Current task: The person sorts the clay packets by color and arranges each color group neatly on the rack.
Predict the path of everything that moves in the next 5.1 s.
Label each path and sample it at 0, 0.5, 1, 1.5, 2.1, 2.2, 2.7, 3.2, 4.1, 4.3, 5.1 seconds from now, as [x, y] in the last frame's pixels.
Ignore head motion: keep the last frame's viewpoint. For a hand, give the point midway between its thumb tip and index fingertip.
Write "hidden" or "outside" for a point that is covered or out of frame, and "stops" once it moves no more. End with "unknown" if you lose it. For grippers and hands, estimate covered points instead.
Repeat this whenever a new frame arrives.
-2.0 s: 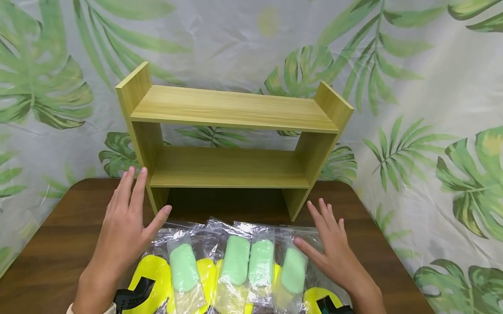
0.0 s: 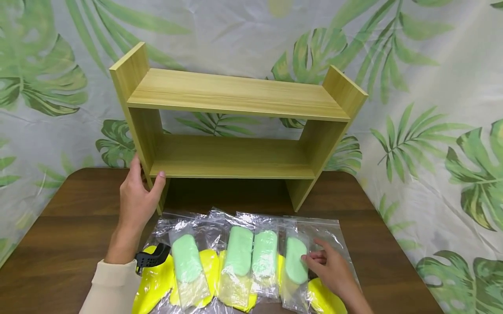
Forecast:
green clay packet: [296, 265] [288, 265] [290, 265] [290, 265] [293, 263] [294, 262] [301, 251] [308, 234] [324, 199] [331, 182] [314, 97]
right hand: [310, 246] [301, 250] [300, 247] [301, 247] [300, 243] [301, 241] [310, 230] [316, 216] [333, 178] [339, 161] [321, 81]

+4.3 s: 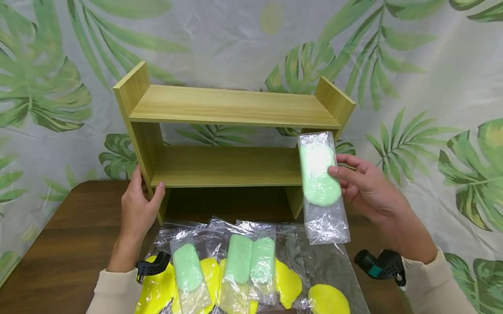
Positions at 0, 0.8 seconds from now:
green clay packet: [321, 185] [302, 106]
right hand: [330, 166] [310, 90]

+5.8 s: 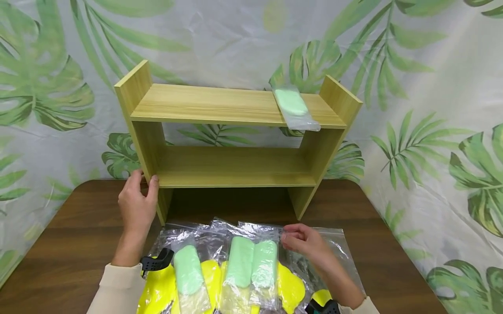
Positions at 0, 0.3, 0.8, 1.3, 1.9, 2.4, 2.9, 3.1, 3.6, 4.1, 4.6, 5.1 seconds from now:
green clay packet: [265, 268] [265, 268] [265, 268] [265, 267] [264, 267] [264, 267] [266, 266] [267, 266] [267, 268] [269, 263] [269, 261] [271, 257]
right hand: [286, 232] [282, 235] [277, 242] [277, 244] [277, 243] [276, 243] [278, 242] [278, 241] [275, 243] [277, 242] [277, 238] [280, 235]

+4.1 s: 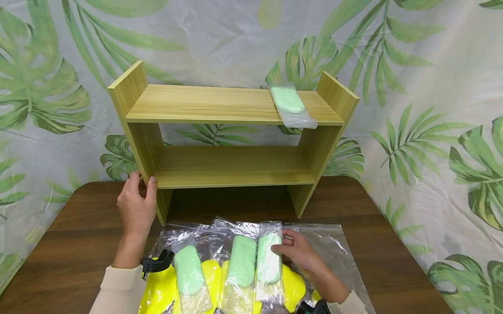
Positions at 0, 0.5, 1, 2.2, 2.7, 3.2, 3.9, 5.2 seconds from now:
green clay packet: [270, 262] [269, 259] [271, 256] [288, 223] [291, 213] [293, 192] [282, 113] [257, 99]
right hand: [277, 240] [277, 237] [280, 233] [299, 198] [303, 183] [310, 158] [297, 81] [266, 82]

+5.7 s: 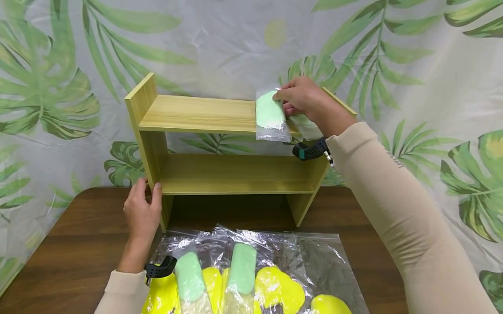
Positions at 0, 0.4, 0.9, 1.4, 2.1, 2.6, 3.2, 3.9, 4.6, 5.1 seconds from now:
right hand: [278, 99] [277, 100] [276, 102] [272, 106] [279, 100] [300, 120] [296, 186] [273, 226] [264, 238] [263, 244]

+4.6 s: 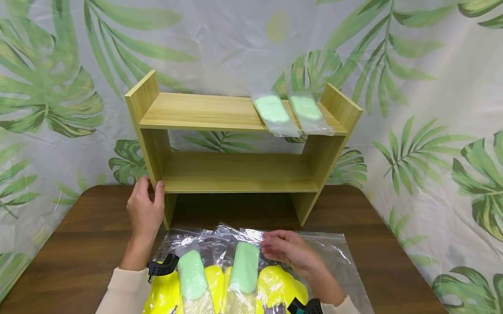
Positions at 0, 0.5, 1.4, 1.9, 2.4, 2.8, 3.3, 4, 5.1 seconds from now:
green clay packet: [244, 277] [244, 277] [240, 275] [239, 274] [245, 270] [247, 269] [248, 268] [249, 263] [254, 261]
right hand: [267, 237] [267, 243] [253, 254] [250, 257] [257, 253] [259, 252] [257, 253] [254, 249] [257, 239]

